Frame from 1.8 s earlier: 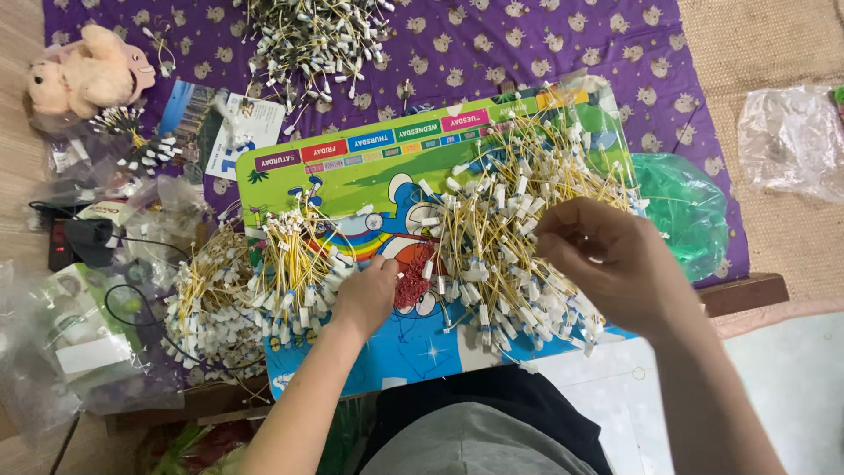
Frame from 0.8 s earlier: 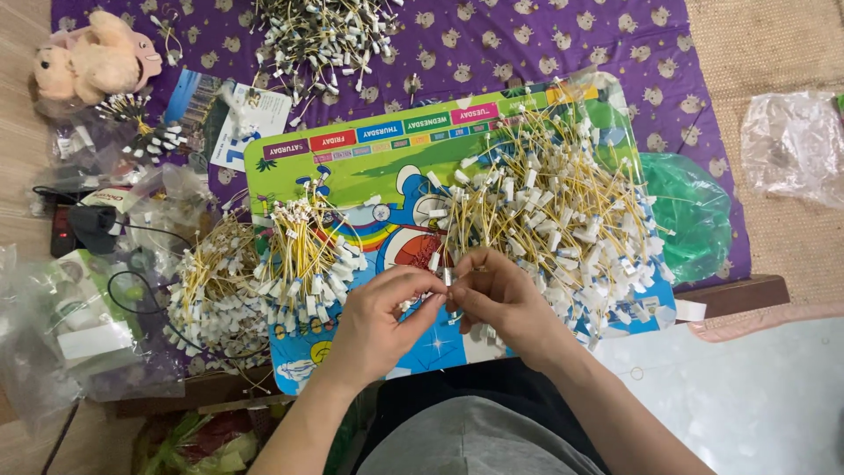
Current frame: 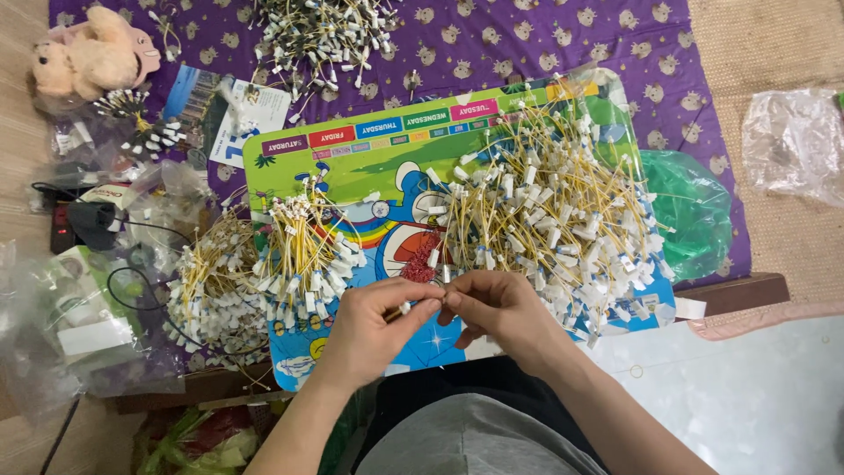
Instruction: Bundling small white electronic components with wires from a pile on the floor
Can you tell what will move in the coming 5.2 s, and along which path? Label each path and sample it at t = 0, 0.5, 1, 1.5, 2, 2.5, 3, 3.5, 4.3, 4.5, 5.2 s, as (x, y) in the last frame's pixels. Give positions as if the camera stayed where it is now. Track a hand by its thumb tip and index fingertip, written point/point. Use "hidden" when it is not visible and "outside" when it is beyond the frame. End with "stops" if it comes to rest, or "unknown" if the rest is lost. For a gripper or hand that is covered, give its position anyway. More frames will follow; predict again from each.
small bundle of yellow wires with white connectors: (401, 310) (404, 308) (374, 296) (379, 292) (406, 314) (394, 322) (412, 340) (384, 309) (350, 289) (383, 293) (401, 305)
left hand: (435, 301)/(444, 296) (422, 323)/(432, 313) (383, 301)/(379, 292) (404, 294)/(398, 305) (434, 308)/(434, 302) (431, 314)/(434, 304) (430, 326)/(439, 306) (429, 324)/(433, 322) (372, 296)/(371, 298) (392, 302)/(385, 297) (397, 305)/(395, 301)
right hand: (441, 297)/(436, 305) (453, 288)/(448, 286) (536, 226)/(544, 218) (494, 273)/(491, 269) (440, 300)/(433, 311) (442, 314)/(430, 309) (448, 315)/(445, 325) (438, 319)/(439, 332) (536, 194)/(532, 178) (550, 186)/(546, 175) (480, 298)/(481, 286)

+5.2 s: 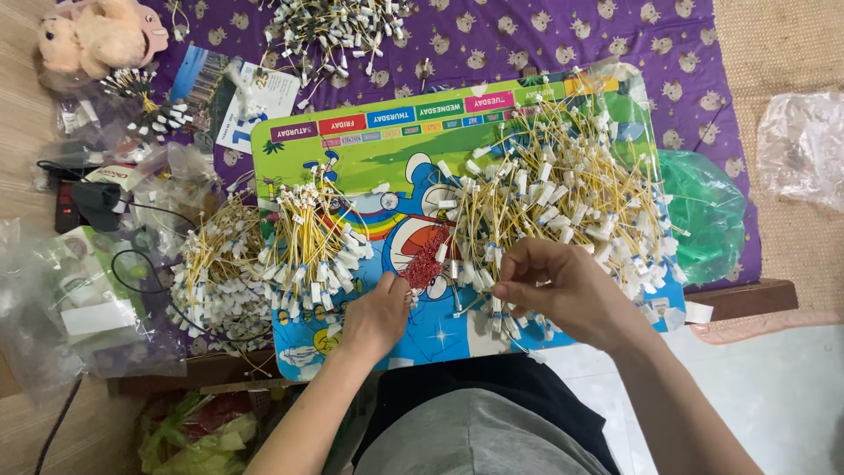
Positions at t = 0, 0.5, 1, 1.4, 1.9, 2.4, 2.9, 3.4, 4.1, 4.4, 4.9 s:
small bundle of yellow wires with white connectors: (409, 297) (402, 293) (413, 310) (415, 326) (422, 336) (421, 297) (374, 284) (420, 284) (414, 281) (438, 286) (422, 284)
left hand: (405, 297)/(403, 293) (445, 287)/(448, 288) (447, 310)/(452, 295) (444, 321)/(449, 304) (442, 328)/(454, 314) (450, 318)/(446, 313) (388, 279)/(403, 301) (424, 293)/(424, 282) (423, 282)/(419, 284) (433, 290)/(433, 285) (442, 284)/(441, 286)
right hand: (495, 294)/(495, 282) (448, 293)/(445, 294) (458, 305)/(459, 280) (461, 309)/(455, 319) (460, 317)/(457, 329) (455, 320)/(453, 336) (610, 240)/(615, 233) (619, 250)/(619, 244) (578, 303)/(582, 298) (526, 319)/(528, 308) (443, 296)/(446, 290)

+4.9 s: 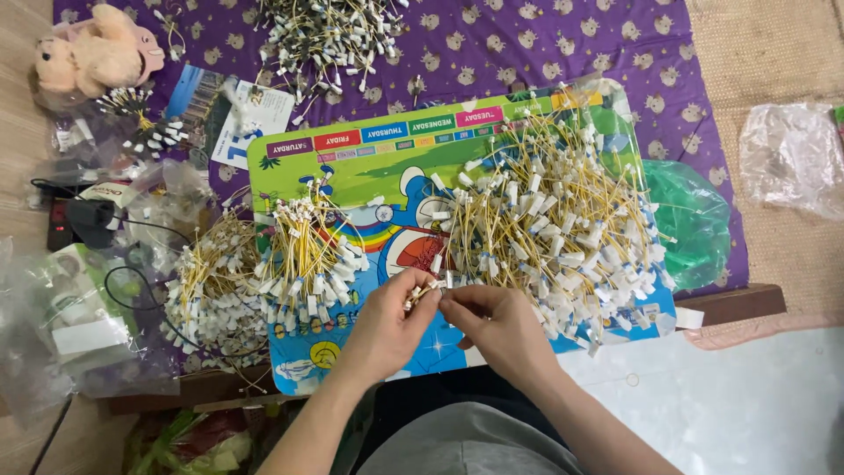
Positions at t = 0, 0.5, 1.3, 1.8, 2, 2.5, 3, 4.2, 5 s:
small bundle of yellow wires with white connectors: (418, 294) (414, 301) (419, 313) (419, 331) (416, 335) (415, 336) (408, 307) (421, 329) (413, 333)
left hand: (437, 294)/(436, 297) (446, 307)/(445, 291) (439, 317)/(445, 296) (438, 326)/(446, 303) (433, 324)/(444, 302) (432, 335)/(449, 314) (440, 323)/(448, 319) (444, 331)/(454, 316) (442, 334)/(452, 321)
right hand: (439, 306)/(442, 300) (453, 300)/(441, 304) (452, 301)/(445, 300) (451, 305)/(449, 318) (449, 307)/(447, 321) (455, 317)/(459, 335) (453, 317)/(455, 332) (460, 318)/(463, 336) (453, 327)/(455, 342)

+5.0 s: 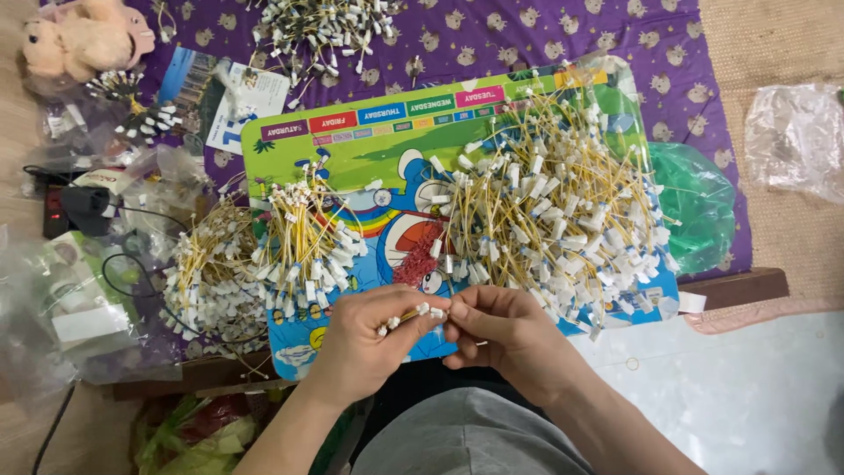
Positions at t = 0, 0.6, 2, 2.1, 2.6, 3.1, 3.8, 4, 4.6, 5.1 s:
small bundle of yellow wires with white connectors: (409, 317) (411, 325) (412, 329) (415, 338) (416, 352) (416, 349) (396, 328) (393, 298) (376, 291) (387, 285)
left hand: (439, 318)/(449, 305) (436, 321)/(447, 310) (446, 329)/(452, 318) (441, 336)/(454, 321) (450, 346)/(458, 331) (440, 331)/(454, 316) (440, 333)/(450, 314) (432, 318)/(433, 320) (392, 289)/(406, 312) (409, 295)/(406, 288)
right hand: (450, 311)/(453, 325) (452, 308)/(448, 323) (476, 319)/(457, 320) (480, 324)/(457, 332) (484, 327)/(467, 331) (469, 317)/(458, 323) (460, 314)/(455, 330) (453, 316)/(449, 329) (572, 239)/(564, 231) (521, 213)/(526, 212)

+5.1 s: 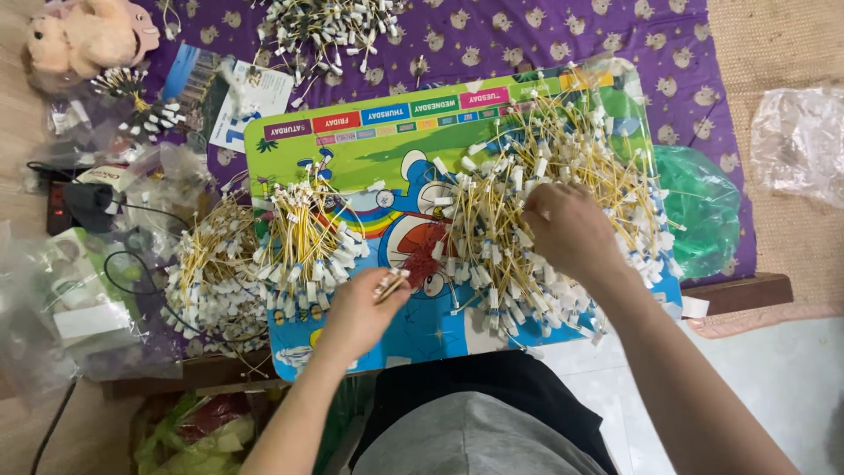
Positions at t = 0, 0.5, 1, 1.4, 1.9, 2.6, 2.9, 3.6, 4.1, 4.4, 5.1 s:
small bundle of yellow wires with white connectors: (389, 286) (400, 287) (417, 287) (417, 304) (404, 306) (392, 300) (402, 285) (370, 281) (414, 269) (381, 262) (401, 211)
left hand: (410, 296)/(408, 290) (424, 289)/(426, 281) (440, 284)/(437, 280) (438, 311)/(438, 288) (425, 312)/(429, 286) (428, 311)/(436, 307) (432, 308)/(435, 288) (389, 282)/(387, 287) (411, 277)/(418, 267) (391, 262)/(384, 248) (398, 221)/(396, 209)
right hand: (524, 216)/(529, 214) (558, 206)/(558, 199) (441, 283)/(437, 291) (444, 293)/(440, 301) (444, 300)/(437, 267) (443, 302)/(440, 315) (425, 308)/(426, 315) (496, 171)/(501, 173) (545, 144)/(541, 140) (601, 103)/(602, 104) (555, 193)/(544, 185)

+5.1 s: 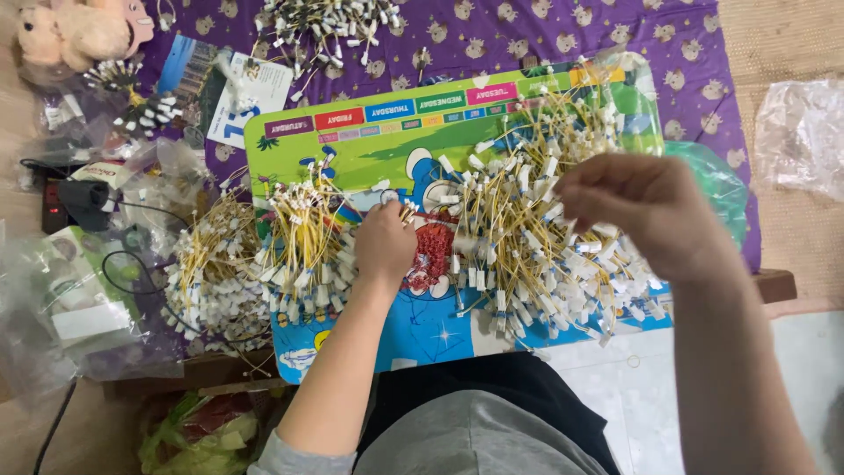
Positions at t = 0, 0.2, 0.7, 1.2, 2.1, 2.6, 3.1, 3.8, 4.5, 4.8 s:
small bundle of yellow wires with white connectors: (406, 214) (411, 215) (401, 287) (401, 301) (410, 297) (406, 296) (423, 284) (396, 238) (412, 257) (430, 279)
left hand: (403, 224)/(401, 211) (410, 225)/(408, 220) (436, 302)/(428, 305) (431, 299)/(429, 300) (428, 306)/(429, 281) (436, 306)/(447, 292) (446, 290)/(428, 264) (396, 242)/(389, 232) (433, 266)/(429, 252) (446, 276)/(436, 261)
right hand: (572, 202)/(560, 194) (530, 228)/(518, 225) (432, 294)/(437, 305) (434, 297)/(434, 305) (456, 297)/(447, 304) (460, 300)/(460, 314) (467, 281)/(462, 293) (509, 207)/(504, 211) (449, 251)/(444, 270) (454, 268)/(447, 273)

